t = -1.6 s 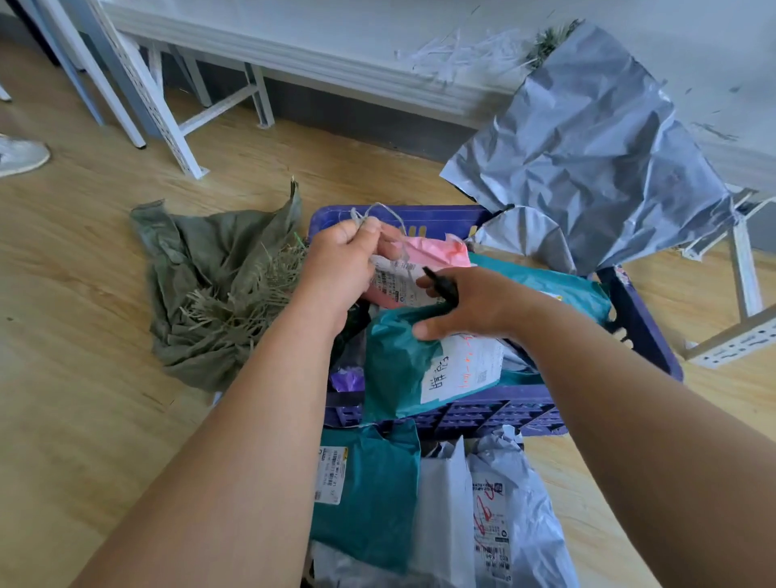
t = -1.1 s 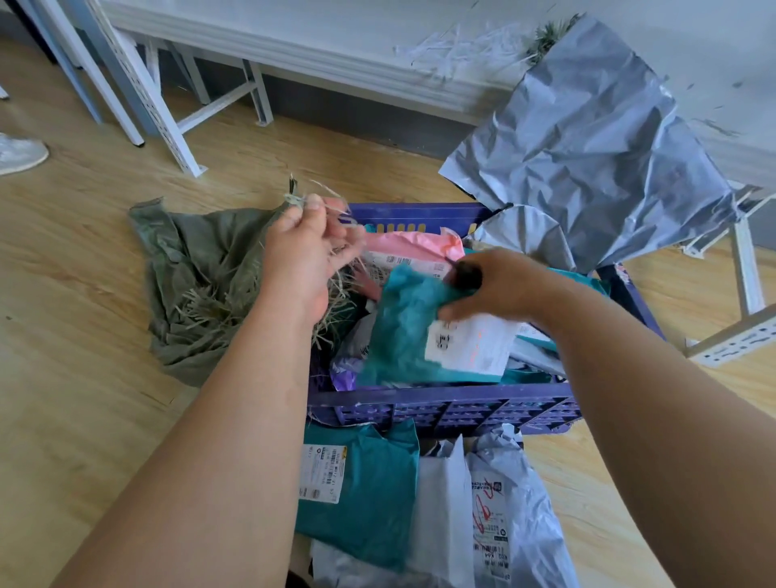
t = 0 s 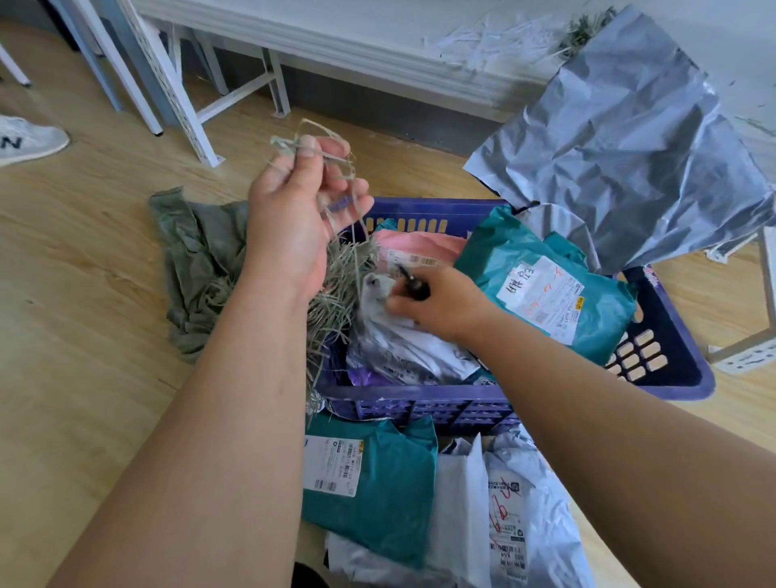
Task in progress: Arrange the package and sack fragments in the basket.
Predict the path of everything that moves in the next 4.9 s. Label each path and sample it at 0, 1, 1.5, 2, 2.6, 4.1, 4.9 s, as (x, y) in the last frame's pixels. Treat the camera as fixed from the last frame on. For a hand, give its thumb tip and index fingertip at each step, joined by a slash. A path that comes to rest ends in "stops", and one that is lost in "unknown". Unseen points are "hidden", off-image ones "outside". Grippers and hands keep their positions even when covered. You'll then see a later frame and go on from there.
green woven sack: (224, 273) (225, 274) (225, 273) (213, 240) (254, 286) (127, 320) (130, 370)
black utility knife: (416, 286) (408, 269) (393, 296) (339, 323) (339, 225) (285, 316) (315, 326)
left hand: (310, 142)/(347, 150) (371, 319)/(333, 241) (261, 286)/(269, 265) (126, 209)/(131, 182) (303, 241)/(249, 155) outside (191, 311)/(184, 296)
right hand: (386, 306)/(394, 299) (361, 221)/(366, 238) (340, 262)/(342, 254) (282, 303)/(291, 307) (270, 193)/(287, 207) (213, 299)/(195, 288) (263, 310)/(253, 303)

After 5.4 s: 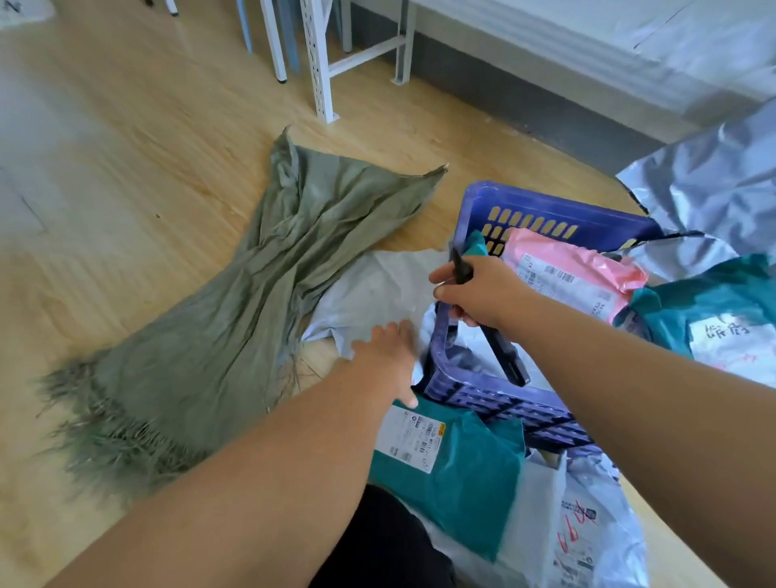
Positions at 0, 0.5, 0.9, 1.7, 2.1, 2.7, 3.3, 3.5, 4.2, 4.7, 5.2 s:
black utility knife: (487, 321) (546, 300) (686, 261) (771, 243) outside outside (764, 387) outside (775, 370) (751, 369) (705, 371)
purple plastic basket: (588, 333) (588, 333) (588, 333) (588, 333) (588, 333) (588, 333) (588, 333) (588, 333) (612, 324) (525, 290) (486, 284)
flat white mailer bag: (370, 297) (420, 226) (559, 230) (520, 294) (416, 206) stops
large gray mailer bag: (715, 182) (715, 182) (715, 182) (715, 182) outside outside (696, 316) (682, 315) (594, 300) (531, 271) (531, 271)
left hand: (413, 401)/(402, 331) (441, 217)/(441, 215) (493, 322)/(532, 326) (617, 271)/(611, 267) outside outside (720, 396)/(690, 368) (747, 380)/(732, 348) (626, 397)/(643, 359) (688, 360)/(704, 294) (657, 380)/(686, 297)
right hand: (445, 291)/(433, 281) (524, 242)/(515, 238) (684, 258)/(668, 244) (770, 258)/(762, 252) outside outside (758, 421)/(742, 408) outside outside/(767, 388) (760, 395)/(741, 379) (727, 394)/(727, 360)

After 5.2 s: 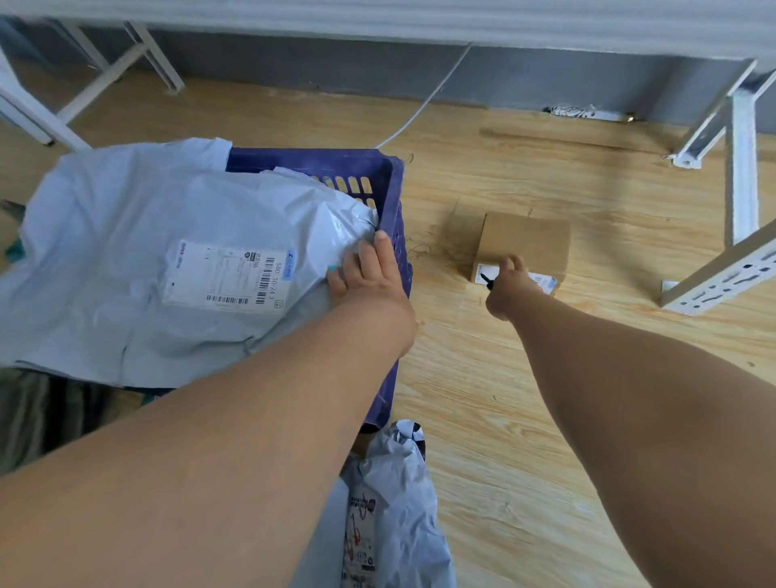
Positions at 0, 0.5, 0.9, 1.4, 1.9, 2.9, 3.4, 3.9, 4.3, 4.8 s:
black utility knife: (490, 284) (502, 279) (500, 273) (491, 326) (527, 366) (472, 238) (348, 230) (384, 305) (393, 317) (397, 547)
large gray mailer bag: (224, 273) (224, 273) (224, 273) (224, 273) (224, 273) (216, 271) (147, 285) (163, 271) (139, 320) (139, 320)
small cardboard box: (524, 251) (525, 254) (522, 238) (525, 284) (531, 365) (475, 224) (307, 204) (320, 207) (321, 212) (312, 209)
left hand: (379, 336)/(371, 232) (371, 339)/(375, 227) (369, 338)/(375, 226) (369, 338)/(377, 227) (364, 335)/(378, 228) (326, 253)/(339, 229) (265, 234)/(255, 169) (257, 275)/(259, 208) (253, 246)/(258, 177) (249, 461)/(244, 441)
right hand: (509, 302)/(510, 261) (514, 313)/(522, 271) (525, 294)/(513, 282) (472, 323)/(464, 315) (477, 351)/(499, 317) (414, 270)/(501, 170) (333, 288)/(311, 181) (311, 256)/(358, 187) (359, 246)/(385, 211) (337, 464)/(342, 472)

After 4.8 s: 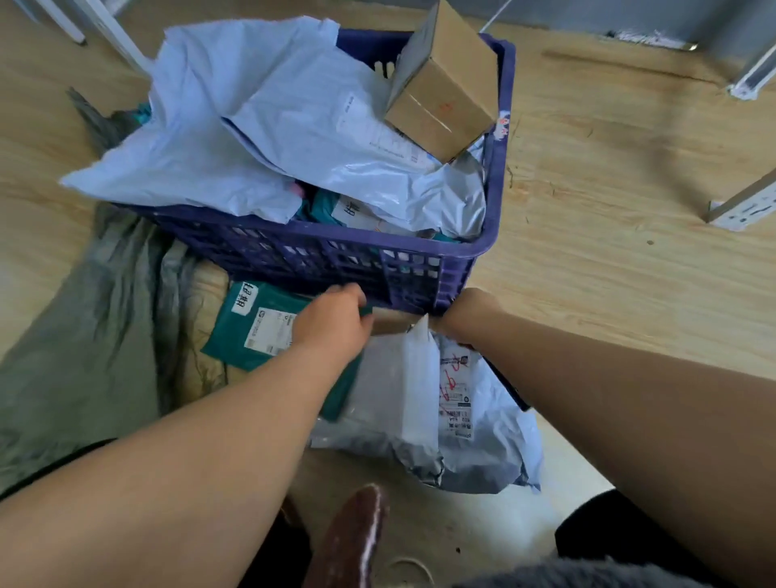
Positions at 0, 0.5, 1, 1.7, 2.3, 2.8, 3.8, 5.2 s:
black utility knife: (503, 378) (392, 379) (268, 290) (248, 134) (266, 186) (300, 229) (353, 297) hidden
long teal mailer package: (281, 339) (276, 342) (235, 322) outside (182, 100) (191, 107) stops
boxy gray wrapped package: (382, 394) (382, 394) (382, 394) (382, 394) (382, 394) (385, 401) (364, 393) (312, 98)
left hand: (371, 312)/(362, 300) (319, 352)/(313, 356) (212, 330)/(255, 361) outside (197, 150)/(205, 138) (354, 369)/(335, 340) (385, 374)/(371, 322) (299, 68)/(244, 64)
right hand: (447, 320)/(452, 325) (346, 344)/(367, 290) (241, 299)/(254, 303) (202, 121)/(205, 109) (244, 194)/(257, 201) (383, 365)/(427, 326) (355, 307)/(345, 305) (365, 82)/(421, 101)

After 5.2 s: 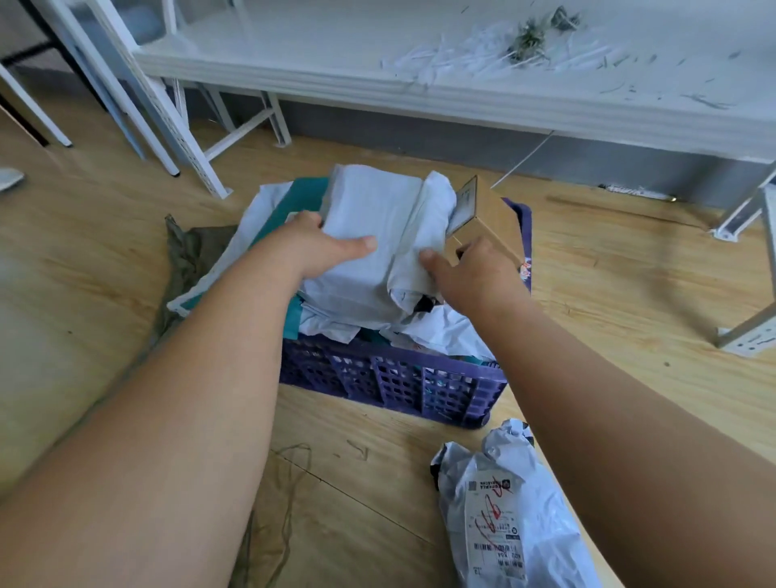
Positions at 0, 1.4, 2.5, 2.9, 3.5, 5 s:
black utility knife: hidden hidden (489, 231) (480, 278) (439, 182) hidden
boxy gray wrapped package: (376, 249) (402, 198) (402, 198) (404, 184) (359, 64) (391, 212)
crumpled gray package with red writing: (509, 515) (520, 542) (350, 292) (331, 298) (359, 251) (345, 266)
left hand: (377, 238)/(329, 225) (480, 487)/(477, 458) (309, 246)/(303, 213) (276, 267)/(266, 244) (332, 257)/(322, 277) (382, 245)/(397, 215)
right hand: (423, 247)/(461, 255) (506, 485)/(523, 435) (423, 192)/(462, 177) (434, 214)/(440, 215) (443, 57)/(453, 60) (404, 257)/(422, 237)

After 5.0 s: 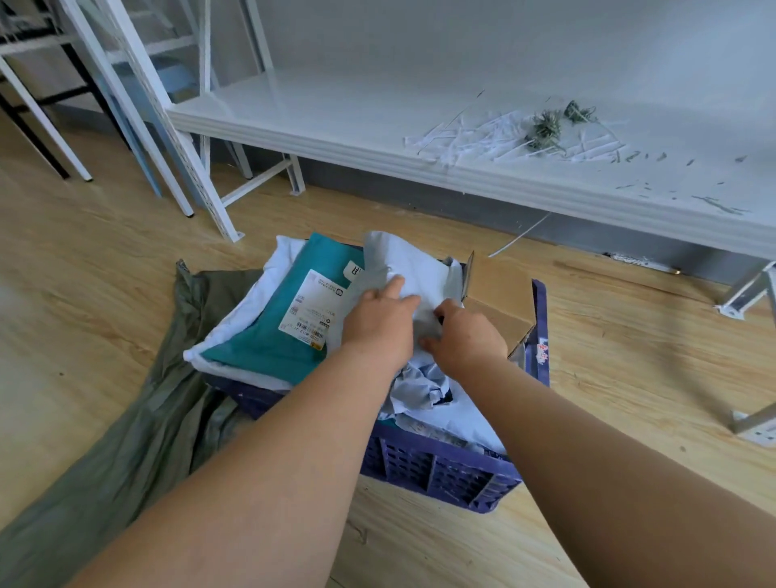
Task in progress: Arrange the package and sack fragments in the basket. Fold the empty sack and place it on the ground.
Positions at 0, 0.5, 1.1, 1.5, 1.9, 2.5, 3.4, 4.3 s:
green woven sack: (139, 424) (139, 424) (139, 424) (139, 424) (139, 424) (105, 441) hidden hidden
black utility knife: hidden (489, 381) (339, 348) (199, 365) (221, 460) (259, 453) (277, 395) hidden
boxy gray wrapped package: (406, 281) (416, 263) (423, 275) (423, 275) (423, 275) (423, 275) (423, 275) hidden
left hand: (400, 323)/(416, 291) (420, 295)/(408, 238) (325, 355)/(320, 317) (169, 403)/(179, 381) (203, 517)/(192, 515) (181, 490)/(191, 492) outside unknown
right hand: (422, 336)/(440, 314) (437, 291)/(458, 265) (266, 262)/(305, 226) (160, 361)/(168, 359) (182, 462)/(174, 461) (244, 466)/(230, 467) unknown

